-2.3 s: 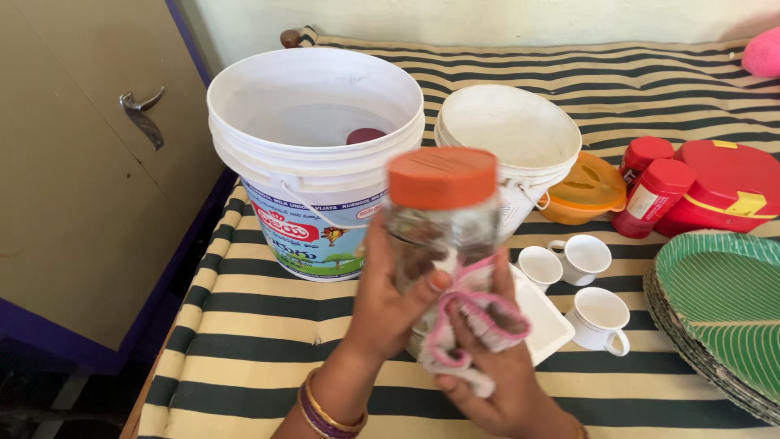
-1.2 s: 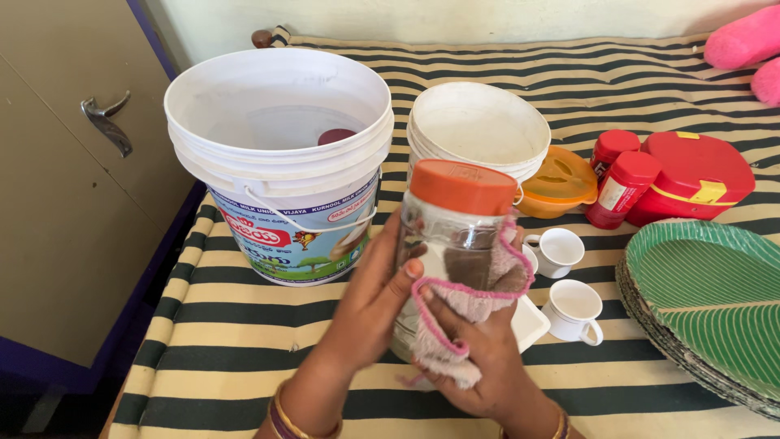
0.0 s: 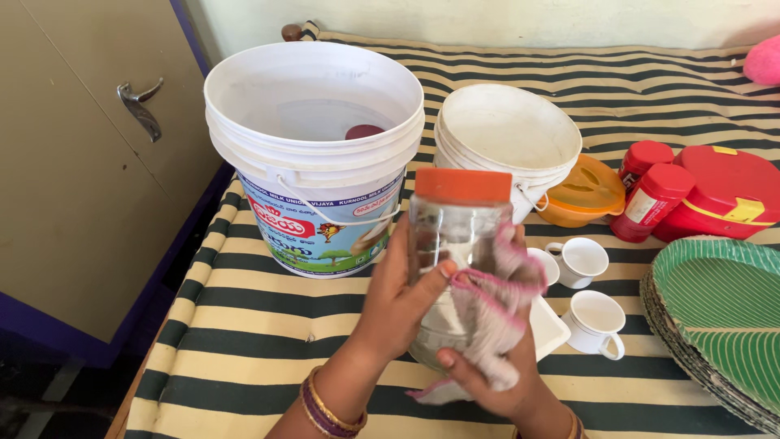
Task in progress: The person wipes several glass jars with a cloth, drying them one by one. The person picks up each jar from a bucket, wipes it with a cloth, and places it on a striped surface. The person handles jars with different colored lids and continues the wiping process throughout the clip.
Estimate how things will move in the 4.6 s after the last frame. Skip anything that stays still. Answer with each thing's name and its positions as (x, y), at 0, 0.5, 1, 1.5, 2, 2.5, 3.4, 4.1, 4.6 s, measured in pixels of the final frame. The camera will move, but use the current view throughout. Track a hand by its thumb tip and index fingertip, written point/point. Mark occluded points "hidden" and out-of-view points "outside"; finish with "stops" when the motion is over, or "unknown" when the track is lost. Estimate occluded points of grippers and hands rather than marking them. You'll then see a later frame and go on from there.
glass jar with orange lid: (457, 262) (480, 304) (385, 241) (432, 268) (426, 264) (418, 262) (507, 286) (677, 211) (675, 205)
pink-edged cloth: (497, 317) (554, 283) (459, 361) (495, 344) (520, 328) (526, 340) (658, 309) outside (742, 187)
left hand: (450, 266)/(423, 207) (490, 333)/(485, 241) (394, 297)/(352, 191) (463, 333)/(419, 246) (463, 323)/(408, 240) (459, 325)/(403, 248) (502, 345)/(462, 232) (492, 303)/(444, 217) (465, 272)/(422, 203)
right hand: (436, 352)/(463, 276) (544, 301)/(540, 242) (489, 321)/(421, 301) (563, 286)/(487, 255) (607, 298)/(515, 246) (611, 303)/(518, 247) (540, 380)/(562, 302) (680, 240)/outside (652, 190)/(742, 158)

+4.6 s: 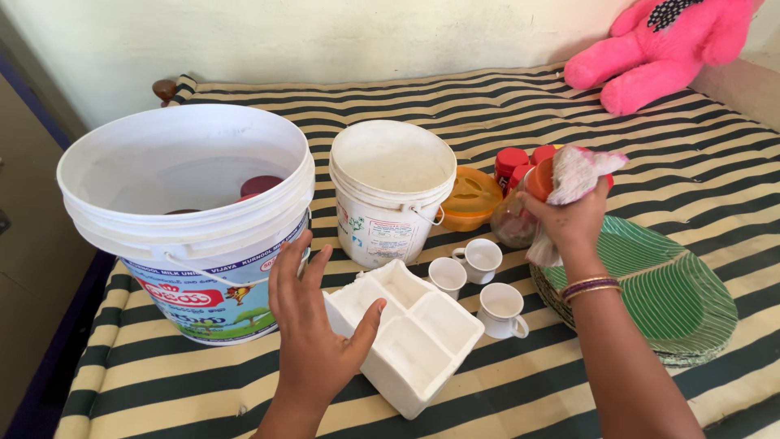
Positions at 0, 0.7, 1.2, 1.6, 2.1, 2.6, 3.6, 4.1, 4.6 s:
glass jar with orange lid: (536, 205) (521, 203) (519, 216) stops
pink-edged cloth: (575, 183) (551, 192) (548, 207) (364, 215) (283, 184) (279, 186) (420, 270) (403, 312) (375, 335)
glass jar with brown lid: (183, 211) (183, 211) (183, 211) hidden hidden hidden (271, 261) (362, 314) (346, 307)
left hand: (378, 303)/(324, 248) (377, 302)/(329, 249) (380, 304)/(348, 257) (186, 217)/(170, 200) (219, 228)/(225, 201) (203, 227)/(199, 204) (229, 252)/(85, 47) (371, 305)/(336, 240) (338, 287)/(305, 242)
right hand: (518, 195)/(570, 161) (512, 195)/(534, 183) (522, 209)/(527, 194) (352, 254)/(353, 214) (279, 224)/(264, 184) (275, 225)/(254, 186) (431, 307)/(406, 230) (355, 373)/(369, 310) (379, 385)/(388, 305)

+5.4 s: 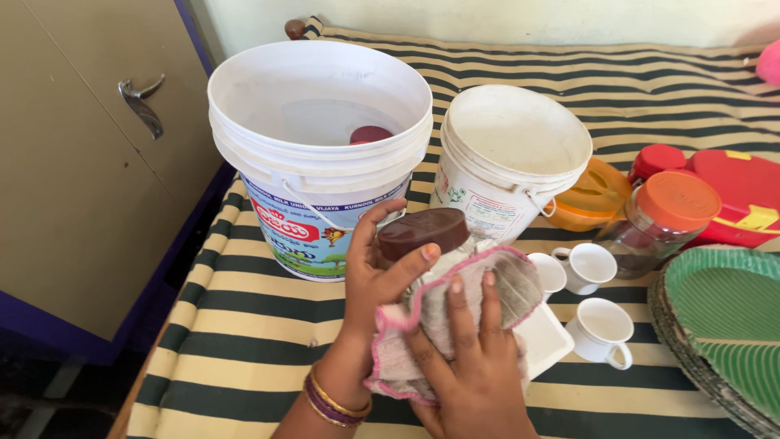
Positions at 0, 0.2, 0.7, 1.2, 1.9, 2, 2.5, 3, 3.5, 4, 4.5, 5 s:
pink-edged cloth: (445, 317) (442, 331) (499, 343) (491, 335) (484, 336) (483, 336) (487, 335) (515, 336) (506, 335) (503, 330) (503, 330) (497, 325)
glass jar with brown lid: (433, 274) (424, 280) (438, 288) (445, 274) (447, 273) (447, 273) (450, 271) (471, 260) stops
left hand: (429, 250)/(404, 203) (419, 245)/(398, 195) (396, 226)/(377, 188) (415, 278)/(387, 187) (410, 279)/(394, 183) (409, 279)/(393, 183) (414, 267)/(401, 184) (491, 308)/(452, 246) (491, 304)/(449, 241) (486, 303)/(443, 248) (464, 279)/(432, 264) (408, 249)/(416, 233)
right hand: (413, 386)/(404, 319) (443, 385)/(455, 288) (452, 331)/(442, 224) (475, 358)/(486, 239) (466, 366)/(492, 242) (465, 365)/(493, 241) (463, 355)/(485, 232) (470, 339)/(488, 213) (475, 336)/(492, 217) (484, 341)/(500, 233) (483, 341)/(504, 237) (481, 342)/(511, 235)

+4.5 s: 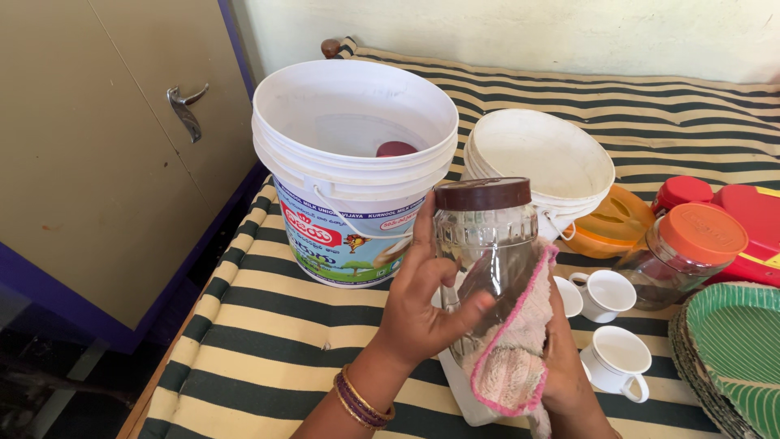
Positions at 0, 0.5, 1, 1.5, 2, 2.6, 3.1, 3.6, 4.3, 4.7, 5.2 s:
pink-edged cloth: (516, 348) (511, 342) (525, 342) (531, 329) (570, 368) (549, 382) (550, 380) (535, 350) (577, 321) (555, 323) (613, 318)
glass jar with brown lid: (485, 272) (487, 272) (512, 293) (461, 265) (484, 292) (472, 286) (467, 278) (466, 272) (500, 342) (500, 271) (553, 305)
left hand: (481, 292)/(450, 275) (428, 260)/(436, 245) (497, 308)/(489, 239) (437, 266)/(413, 213) (503, 355)/(478, 251) (504, 358)/(460, 244) (501, 338)/(462, 246) (488, 327)/(449, 224) (466, 345)/(511, 270) (457, 265)/(452, 225) (533, 401)/(509, 260)
right hand: (495, 355)/(522, 257) (493, 357)/(530, 255) (492, 372)/(516, 289) (505, 311)/(506, 265) (525, 308)/(514, 269) (549, 324)/(522, 284) (584, 343)/(528, 299) (553, 344)/(520, 308) (538, 324)/(530, 274) (527, 344)/(529, 290) (595, 346)/(573, 313)

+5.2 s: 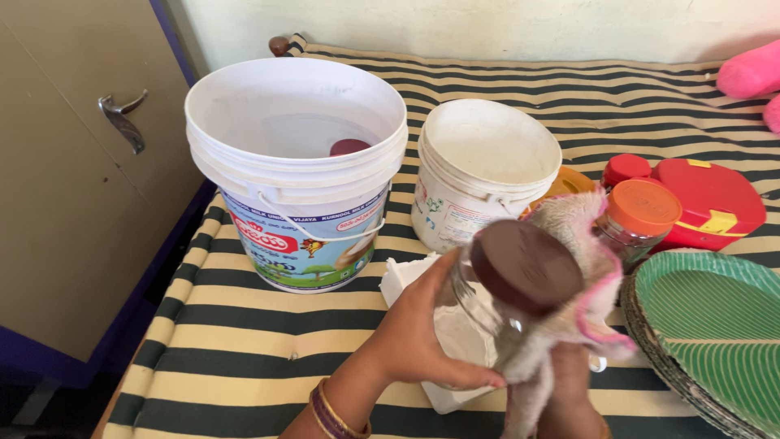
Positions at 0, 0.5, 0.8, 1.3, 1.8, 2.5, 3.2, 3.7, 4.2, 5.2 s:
pink-edged cloth: (570, 293) (539, 321) (574, 331) (568, 308) (482, 323) (529, 315) (559, 299) (488, 339) (525, 345) (549, 302)
glass jar with brown lid: (512, 287) (452, 297) (469, 310) (469, 311) (441, 270) (458, 292) (469, 283) (452, 261) (458, 272) (167, 231)
left hand: (495, 384)/(464, 247) (469, 307)/(490, 277) (477, 316)/(512, 291) (467, 310)/(500, 280) (425, 310)/(428, 227) (454, 335)/(455, 250) (461, 310)/(449, 250) (452, 294)/(424, 233) (446, 300)/(450, 238) (277, 257)/(116, 188)
right hand: (556, 322)/(535, 292) (500, 336)/(538, 284) (565, 315)/(562, 280) (580, 265)/(555, 260) (464, 377)/(489, 297) (483, 347)/(513, 292) (523, 339)/(567, 261) (464, 370)/(504, 296) (542, 281)/(521, 273) (555, 283)/(541, 267)

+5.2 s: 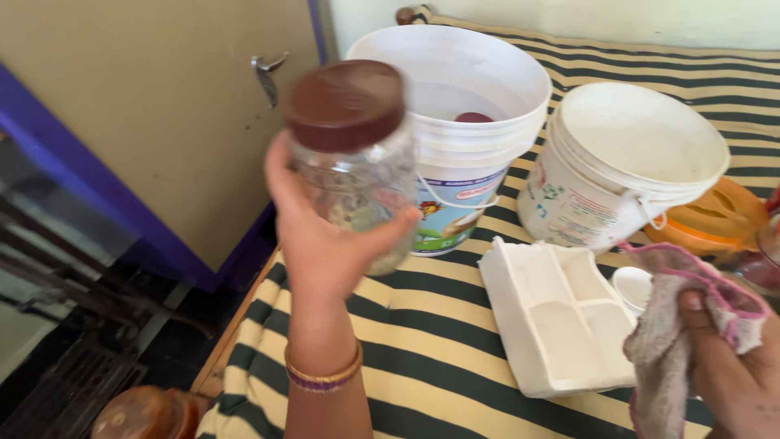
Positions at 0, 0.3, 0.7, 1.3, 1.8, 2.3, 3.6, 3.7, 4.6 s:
pink-edged cloth: (680, 323) (684, 313) (712, 326) (763, 344) (705, 328) (698, 324) (722, 323) (720, 322) (647, 320)
glass jar with brown lid: (353, 168) (312, 196) (422, 248) (485, 256) (478, 266) stops
glass jar with red lid: hidden hidden hidden hidden hidden hidden (453, 127) (451, 124) (465, 19)
left hand: (415, 213)/(300, 129) (347, 238)/(287, 154) (421, 307)/(410, 197) (496, 305)/(454, 211) (410, 239)/(388, 198) (459, 142)/(462, 102) (462, 156)/(470, 121) (464, 150)/(468, 113) outside
right hand: (694, 303)/(676, 283) (700, 283)/(668, 279) (725, 286)/(704, 276) outside/(764, 291) (709, 290)/(700, 278) (707, 304)/(701, 286) (725, 298)/(723, 286) (725, 299)/(720, 286) (653, 306)/(641, 273)

